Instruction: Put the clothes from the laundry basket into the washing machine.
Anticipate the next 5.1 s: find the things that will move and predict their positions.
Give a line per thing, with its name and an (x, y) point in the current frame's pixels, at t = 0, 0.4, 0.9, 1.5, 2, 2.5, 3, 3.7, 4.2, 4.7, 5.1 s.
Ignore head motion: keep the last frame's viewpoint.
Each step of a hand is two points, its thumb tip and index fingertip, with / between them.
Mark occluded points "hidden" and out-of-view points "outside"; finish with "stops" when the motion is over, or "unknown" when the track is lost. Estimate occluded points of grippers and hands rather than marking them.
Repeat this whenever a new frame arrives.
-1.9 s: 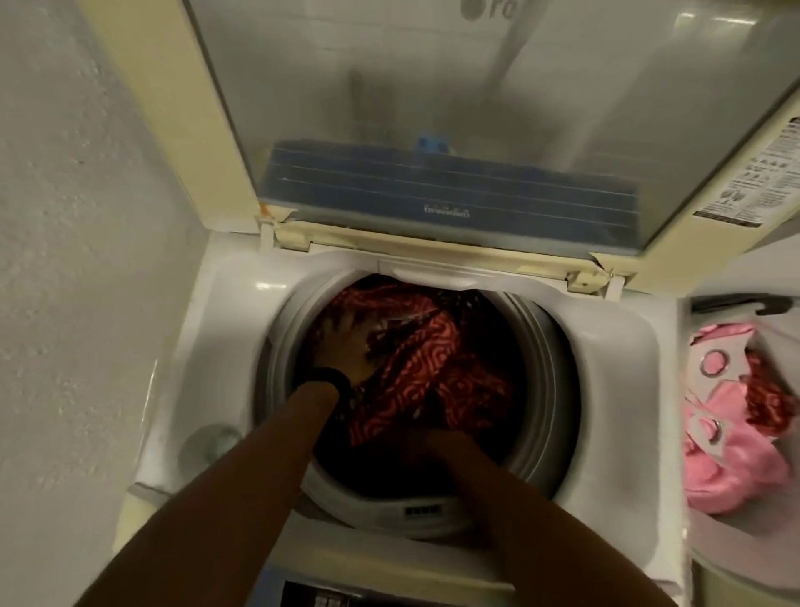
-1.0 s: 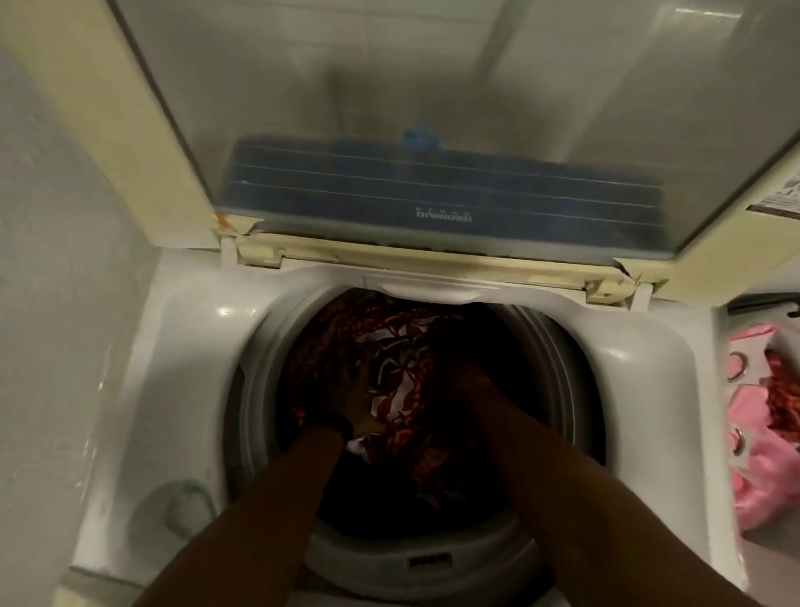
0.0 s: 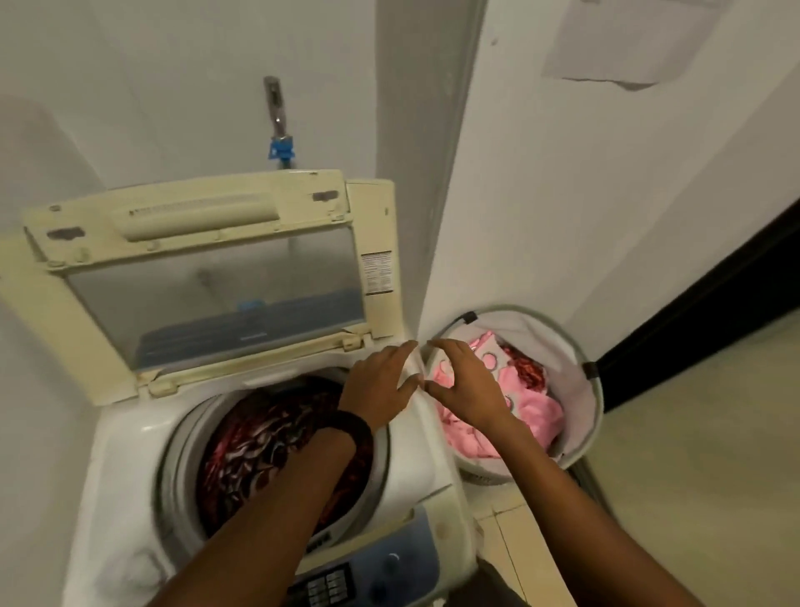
pink curtain with eyelets: (506, 400) (506, 400) (506, 400) (524, 378) (538, 379) (550, 362) (563, 370) (531, 372) (566, 363) (556, 369) (547, 364)
left hand: (419, 374)/(412, 341) (496, 369)/(489, 349) (487, 383)/(484, 371) (500, 346)/(496, 348) (496, 302)/(505, 318) (469, 278)/(480, 291) (523, 279)/(522, 275) (492, 266)/(488, 261) (488, 252)/(505, 269) (517, 283)/(503, 285) (485, 274)/(490, 281)
right hand: (420, 382)/(430, 343) (522, 380)/(517, 356) (497, 387)/(487, 367) (507, 373)/(504, 373) (517, 340)/(507, 314) (551, 287)/(560, 274) (524, 287)/(522, 267) (512, 330)/(506, 319) (534, 312)/(519, 309) (517, 274)/(524, 275) (533, 309)/(549, 304)

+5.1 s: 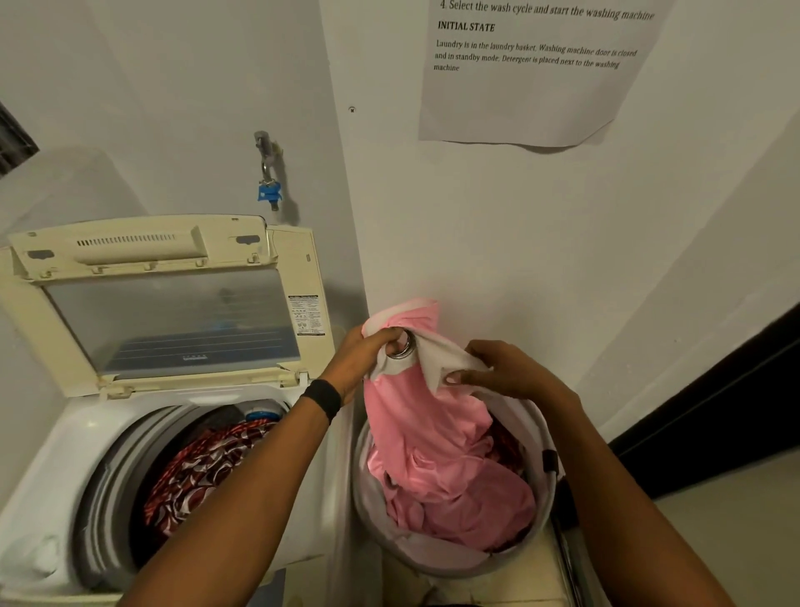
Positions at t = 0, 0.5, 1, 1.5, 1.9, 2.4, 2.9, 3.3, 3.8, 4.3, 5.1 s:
pink curtain with eyelets: (435, 444) (439, 447) (436, 446) (431, 443) (434, 452) (434, 447) (436, 425) (434, 451) (430, 442) (447, 451) (446, 446)
left hand: (398, 332)/(398, 340) (423, 319)/(429, 331) (406, 317)/(412, 327) (382, 310)/(388, 328) (399, 303)/(419, 324) (398, 333)/(401, 337) (399, 305)/(407, 318) (425, 320)/(428, 329) (409, 313)/(411, 327) (420, 326)/(432, 340) (422, 326)/(424, 335)
right hand: (453, 378)/(473, 375) (449, 319)/(463, 341) (421, 373)/(433, 354) (439, 391)/(444, 383) (408, 375)/(406, 362) (420, 362)/(432, 357) (449, 333)/(467, 337) (418, 374)/(413, 351) (422, 397)/(422, 345) (426, 352)/(439, 338) (446, 324)/(466, 326)

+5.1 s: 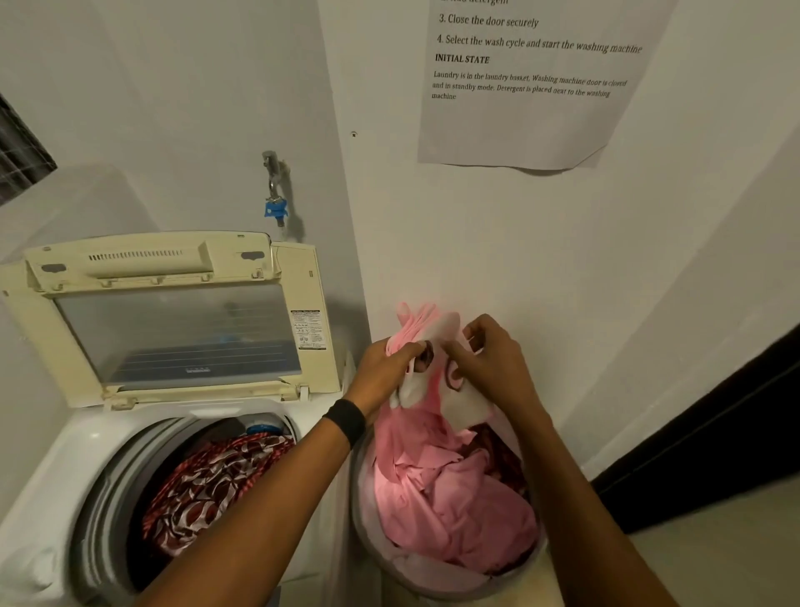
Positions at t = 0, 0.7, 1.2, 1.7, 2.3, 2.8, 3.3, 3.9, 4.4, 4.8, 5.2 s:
pink curtain with eyelets: (444, 463) (441, 440) (445, 425) (443, 442) (461, 409) (449, 438) (455, 389) (450, 418) (457, 419) (438, 384) (494, 368)
left hand: (421, 342)/(423, 351) (448, 310)/(447, 306) (388, 302)/(371, 292) (445, 324)/(428, 300) (391, 304)/(363, 286) (440, 330)/(414, 302) (393, 288)/(359, 274) (426, 358)/(418, 309) (470, 330)/(436, 307) (411, 291)/(393, 280) (389, 302)/(366, 296)
right hand: (445, 340)/(465, 343) (412, 401)/(423, 375) (454, 397)/(474, 372) (420, 354)/(447, 310) (495, 371)/(509, 353) (430, 342)/(453, 307) (482, 390)/(487, 364) (452, 318)/(448, 306) (458, 313)/(456, 318) (420, 424)/(449, 381) (572, 341)/(598, 317)

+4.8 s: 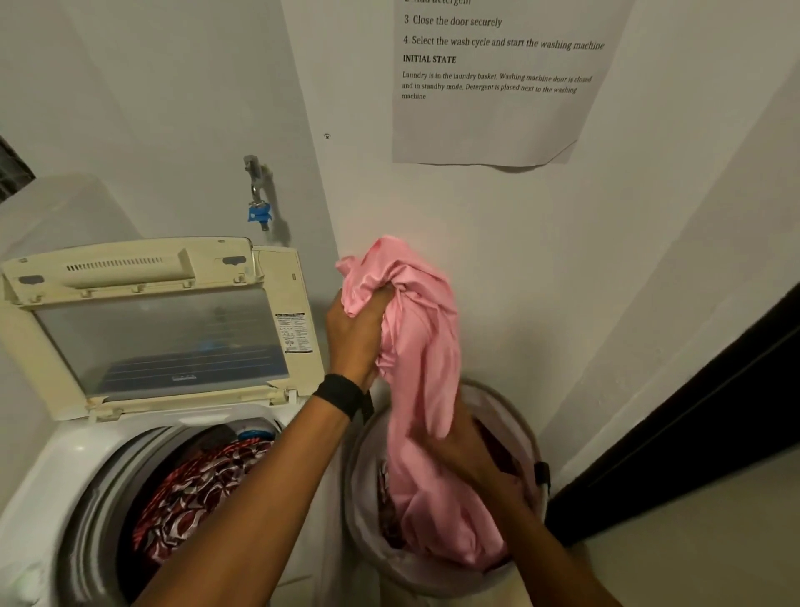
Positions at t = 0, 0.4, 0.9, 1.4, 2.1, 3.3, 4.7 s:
pink curtain with eyelets: (422, 382) (475, 363) (431, 392) (418, 353) (424, 359) (443, 312) (224, 483)
left hand: (391, 290)/(374, 280) (371, 302)/(349, 297) (441, 328)/(413, 298) (395, 296)/(375, 283) (420, 320)/(396, 298) (403, 320)/(364, 297) (185, 490)/(176, 455)
right hand: (406, 422)/(435, 379) (549, 333)/(573, 309) (432, 319)/(433, 300) (422, 421)/(447, 375) (427, 291)/(457, 276) (519, 317)/(537, 284) (196, 475)/(208, 446)

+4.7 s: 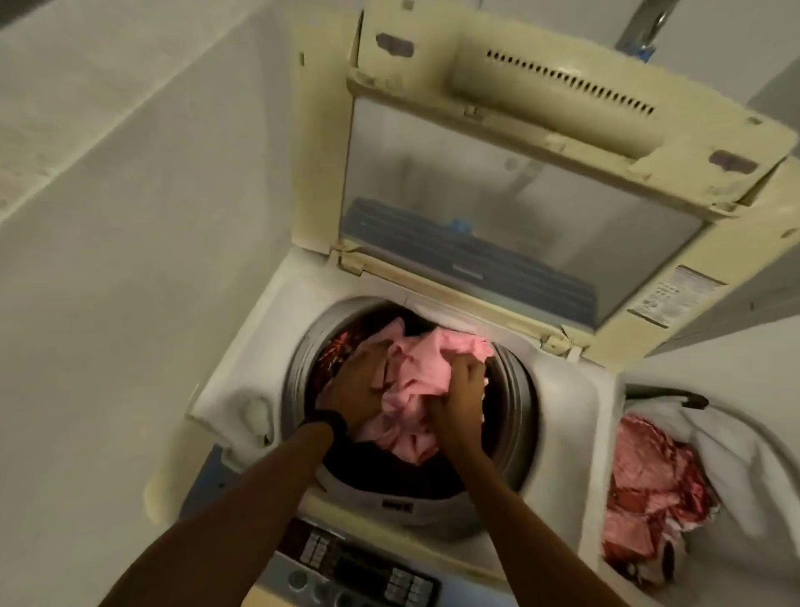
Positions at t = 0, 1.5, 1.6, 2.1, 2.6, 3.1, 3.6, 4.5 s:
pink curtain with eyelets: (415, 382) (392, 406) (404, 406) (399, 377) stops
dark red leaf-print curtain with eyelets: (650, 488) (650, 488) (650, 488) (650, 488) (650, 488) (650, 488) (758, 529) outside
left hand: (405, 388)/(394, 340) (377, 422)/(402, 363) (402, 411)/(422, 363) (616, 426)/(620, 397) (685, 465)/(681, 462) (592, 464)/(592, 467) (751, 476)/(735, 466) outside
right hand: (426, 382)/(441, 354) (428, 392)/(443, 367) (431, 422)/(440, 371) (618, 444)/(642, 404) (706, 482)/(698, 458) (584, 484)/(585, 459) (708, 511)/(721, 466) outside

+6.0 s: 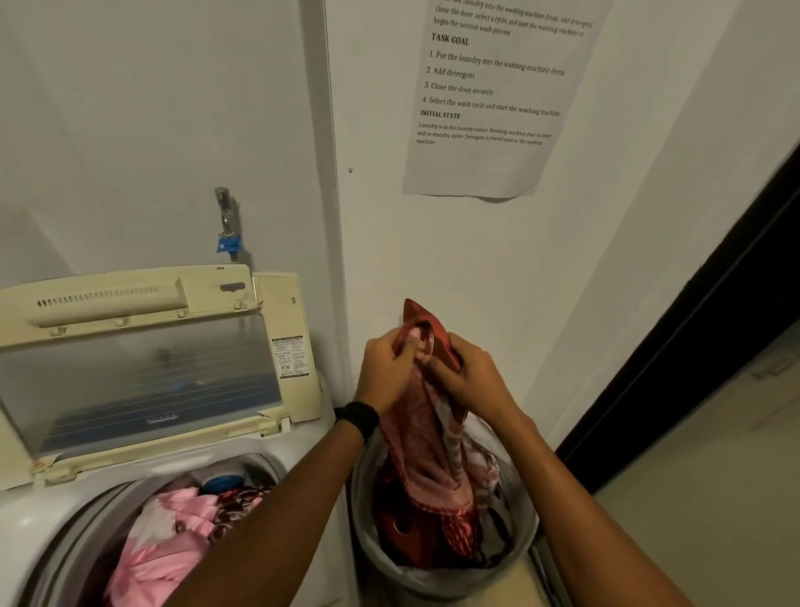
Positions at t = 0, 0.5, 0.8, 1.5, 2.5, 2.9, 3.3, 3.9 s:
left hand: (418, 332)/(422, 350) (406, 317)/(412, 336) (393, 313)/(400, 337) (429, 327)/(412, 346) (429, 317)/(430, 318) (406, 298)/(406, 307) (408, 300)/(411, 318) (417, 345)/(414, 326)
right hand: (422, 357)/(428, 358) (434, 422)/(426, 399) (433, 384)/(423, 373) (436, 360)/(426, 364) (432, 332)/(423, 332) (406, 358)/(421, 358) (435, 345)/(440, 346) (433, 322)/(454, 335)

